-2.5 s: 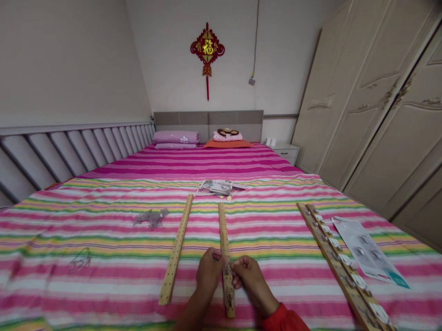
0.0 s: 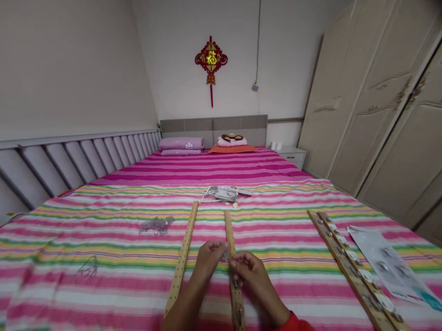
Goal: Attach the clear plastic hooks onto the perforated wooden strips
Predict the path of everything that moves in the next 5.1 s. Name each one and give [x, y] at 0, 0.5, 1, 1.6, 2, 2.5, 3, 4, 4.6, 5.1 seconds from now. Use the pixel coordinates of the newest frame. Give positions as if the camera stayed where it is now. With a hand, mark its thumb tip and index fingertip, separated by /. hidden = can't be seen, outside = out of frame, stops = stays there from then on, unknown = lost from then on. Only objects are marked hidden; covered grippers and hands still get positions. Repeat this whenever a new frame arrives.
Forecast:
clear plastic hook: [225, 254] [234, 253] [234, 257] stops
clear plastic hook: hidden hidden hidden hidden hidden hidden hidden [163, 211] [224, 234] [232, 237]
left hand: [229, 242]/[223, 250] [235, 241]/[231, 246] [234, 249]/[229, 249] [230, 251]/[228, 250] [230, 250]/[225, 250] [231, 245]/[224, 250] [208, 230]/[207, 237] [160, 210]/[160, 212] [223, 225]/[220, 227] [233, 228]/[228, 228]
right hand: [232, 261]/[234, 262] [239, 251]/[241, 259] [239, 257]/[243, 264] [239, 258]/[242, 264] [239, 257]/[242, 265] [237, 260]/[241, 262] [237, 254]/[243, 266] [237, 253]/[244, 265] [241, 242]/[241, 251] [237, 239]/[241, 247]

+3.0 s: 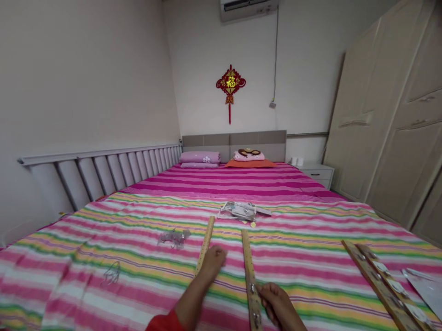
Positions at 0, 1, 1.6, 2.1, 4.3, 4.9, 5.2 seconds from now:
clear plastic hook: hidden [182, 223] [243, 256] [251, 261] [250, 266] stops
left hand: [226, 249]/[224, 257] [180, 222]/[179, 224] [243, 246]/[239, 248] [253, 251]/[247, 250] [188, 230]/[193, 228] [183, 237]/[188, 236] [185, 238]/[189, 239]
right hand: [257, 282]/[265, 299] [257, 281]/[265, 298] [262, 269]/[263, 280] [257, 264]/[261, 274] [254, 260]/[263, 276] stops

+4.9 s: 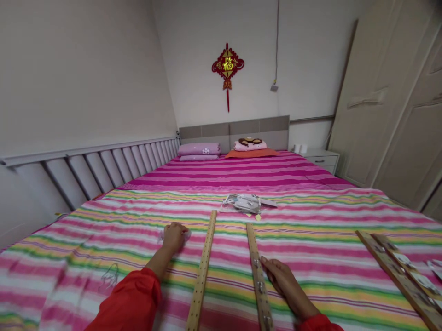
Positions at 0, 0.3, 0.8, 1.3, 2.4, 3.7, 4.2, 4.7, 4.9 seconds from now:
clear plastic hook: [185, 234] [186, 235] [189, 227] [233, 236] [254, 242] [252, 245] [253, 244] [256, 242] [256, 242]
left hand: [183, 234]/[189, 233] [185, 235]/[190, 236] [192, 220]/[189, 221] [231, 231]/[228, 232] [250, 234]/[248, 239] [250, 240]/[246, 238] unknown
right hand: [263, 255]/[271, 272] [262, 255]/[270, 273] [262, 256]/[271, 272] [264, 248]/[269, 261] [258, 244]/[264, 250] [256, 243]/[251, 237] [256, 240]/[251, 236] [264, 238]/[262, 248] [264, 241]/[261, 240]

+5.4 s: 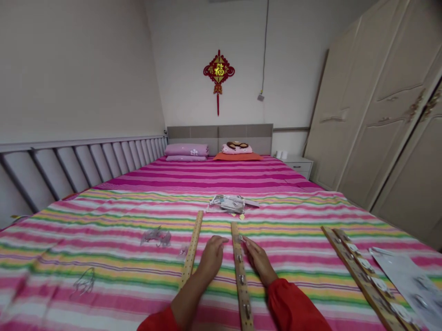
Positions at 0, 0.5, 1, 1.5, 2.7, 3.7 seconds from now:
clear plastic hook: [184, 251] [184, 251] [184, 251] [184, 251] [182, 255] [239, 274]
left hand: [221, 245]/[230, 241] [231, 249]/[238, 249] [232, 251]/[238, 247] [226, 254]/[237, 247] [181, 250]/[182, 253] [233, 274]/[228, 268]
right hand: [246, 241]/[241, 237] [244, 244]/[238, 243] [242, 246]/[235, 248] [243, 245]/[237, 242] [253, 243]/[248, 248] [254, 273]/[246, 281]

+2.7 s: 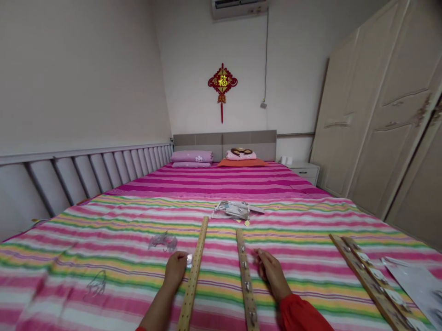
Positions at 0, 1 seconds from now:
clear plastic hook: [189, 260] [246, 280]
left hand: [188, 254]/[189, 257] [240, 278]/[235, 272]
right hand: [259, 249]/[254, 254] [259, 277]/[252, 286]

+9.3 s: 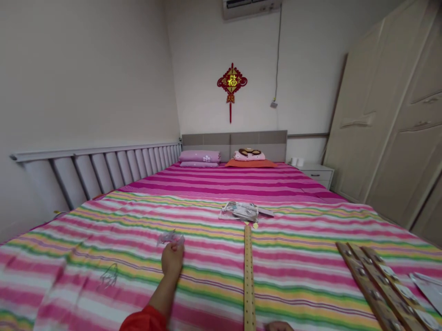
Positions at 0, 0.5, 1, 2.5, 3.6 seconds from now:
clear plastic hook: [176, 242] [200, 251] [234, 287] outside outside
left hand: [183, 241]/[180, 245] [198, 252]/[196, 253] [227, 295]/[228, 295] outside outside

